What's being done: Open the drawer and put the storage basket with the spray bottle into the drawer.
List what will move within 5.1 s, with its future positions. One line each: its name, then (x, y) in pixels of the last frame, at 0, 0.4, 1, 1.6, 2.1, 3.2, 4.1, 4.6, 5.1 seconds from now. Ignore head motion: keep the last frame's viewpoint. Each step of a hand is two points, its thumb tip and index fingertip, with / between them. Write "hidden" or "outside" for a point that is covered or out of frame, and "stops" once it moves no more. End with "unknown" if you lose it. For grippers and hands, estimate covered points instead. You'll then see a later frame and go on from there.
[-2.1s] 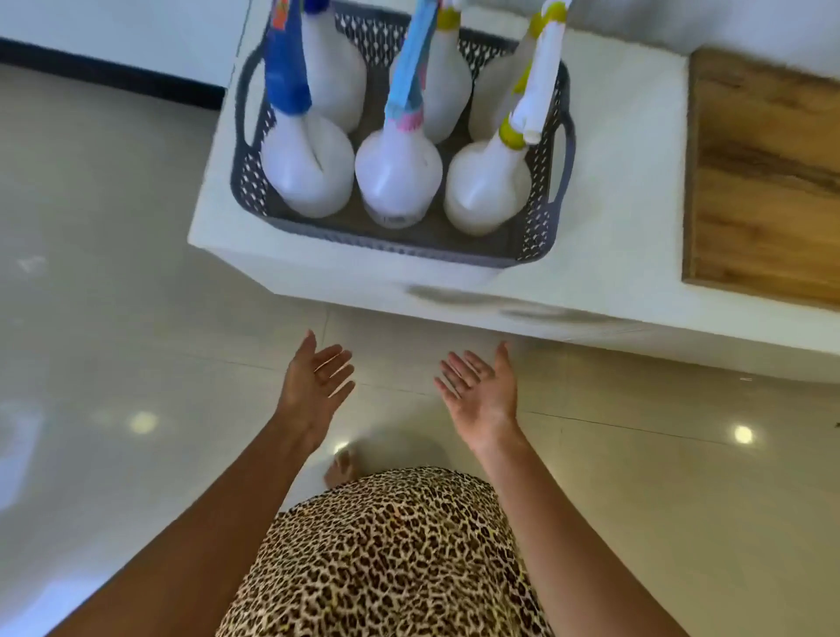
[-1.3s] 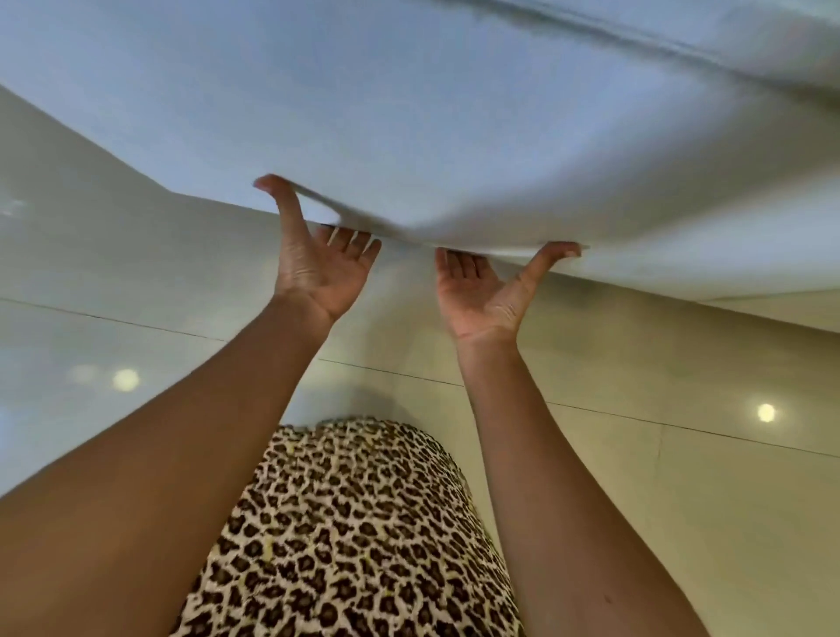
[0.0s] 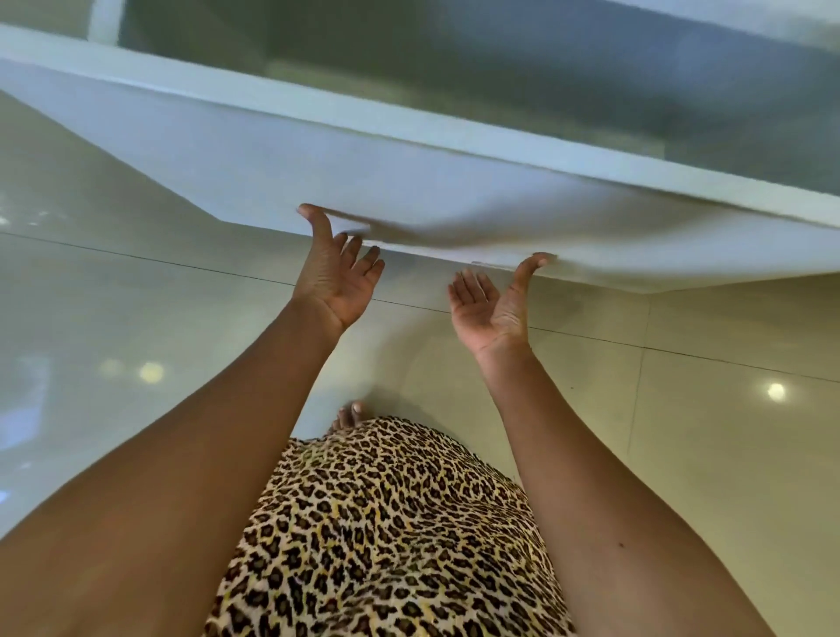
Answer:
white drawer: (427, 184) (481, 176) (476, 214) (438, 449) (417, 547) (427, 540) stops
gray basket with spray bottles: outside outside outside outside outside outside outside (514, 261) (483, 325)
left hand: (318, 198)/(357, 229) (412, 236)/(411, 128) (364, 276)/(369, 97) (302, 553)/(329, 399) outside/(307, 520) unknown
right hand: (534, 245)/(468, 264) (502, 224)/(529, 172) (492, 243)/(566, 153) (446, 535)/(525, 415) outside/(501, 536) outside outside outside (743, 347)/(720, 318)

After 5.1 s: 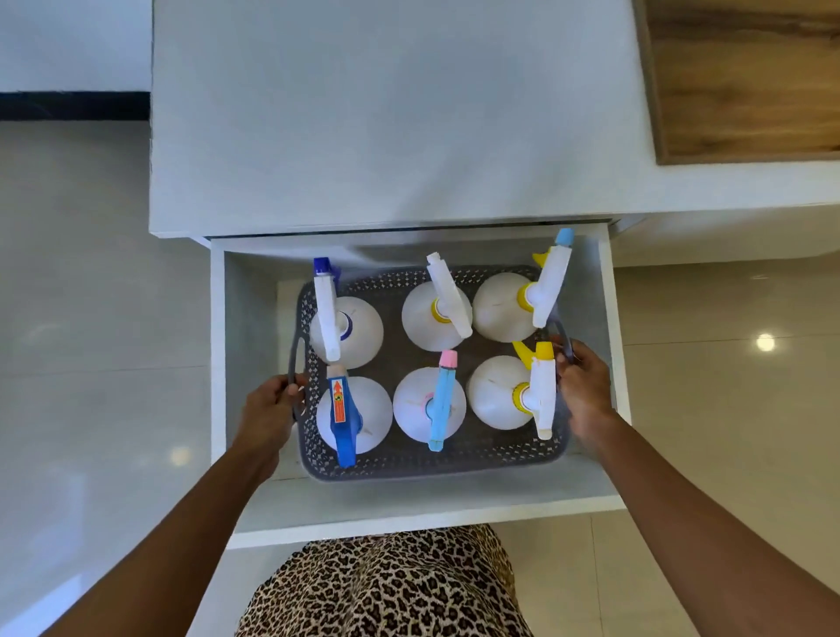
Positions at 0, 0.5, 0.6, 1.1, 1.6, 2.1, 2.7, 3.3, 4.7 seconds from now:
white drawer: (427, 502) (427, 502) (427, 502) (427, 502) (427, 502) (422, 495) (421, 475) (416, 382) (404, 260)
gray basket with spray bottles: (430, 370) (423, 354) (421, 354) (421, 355) (426, 360) (426, 360) (426, 360) (426, 360) hidden
left hand: (292, 386)/(308, 381) (314, 369)/(324, 363) (314, 369)/(324, 363) (320, 369)/(327, 366) (318, 387)/(310, 376) (393, 528)/(367, 479) (401, 537)/(369, 471) (395, 436)/(365, 360) (362, 299)/(343, 218)
right hand: (557, 355)/(545, 343) (523, 351)/(520, 343) (521, 352)/(517, 344) (517, 355)/(511, 344) (535, 362)/(535, 345) (463, 520)/(485, 468) (446, 537)/(480, 467) (437, 438)/(472, 363) (433, 290)/(473, 210)

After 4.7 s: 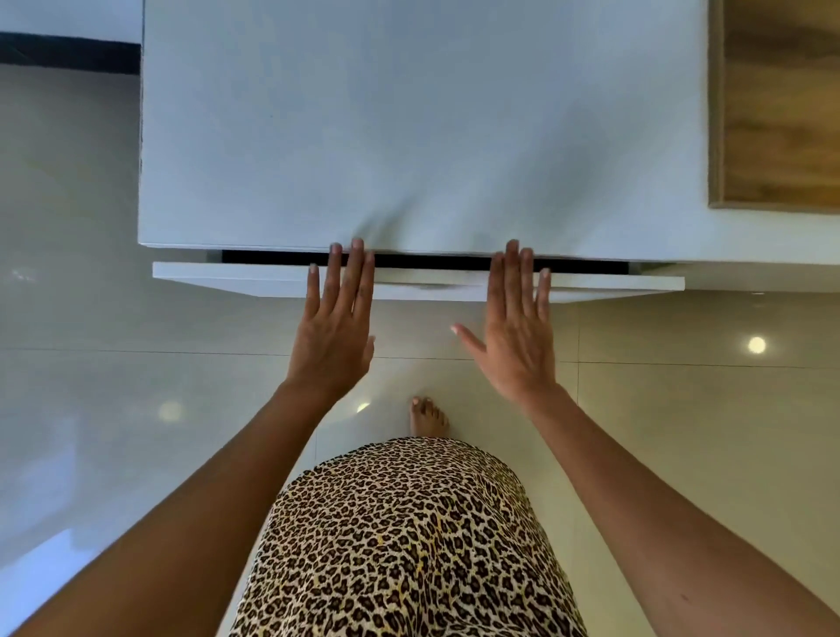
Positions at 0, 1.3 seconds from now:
white drawer: (420, 282) (409, 269)
left hand: (374, 328)/(361, 247) (327, 266)/(335, 211)
right hand: (451, 325)/(505, 246) (479, 279)/(501, 207)

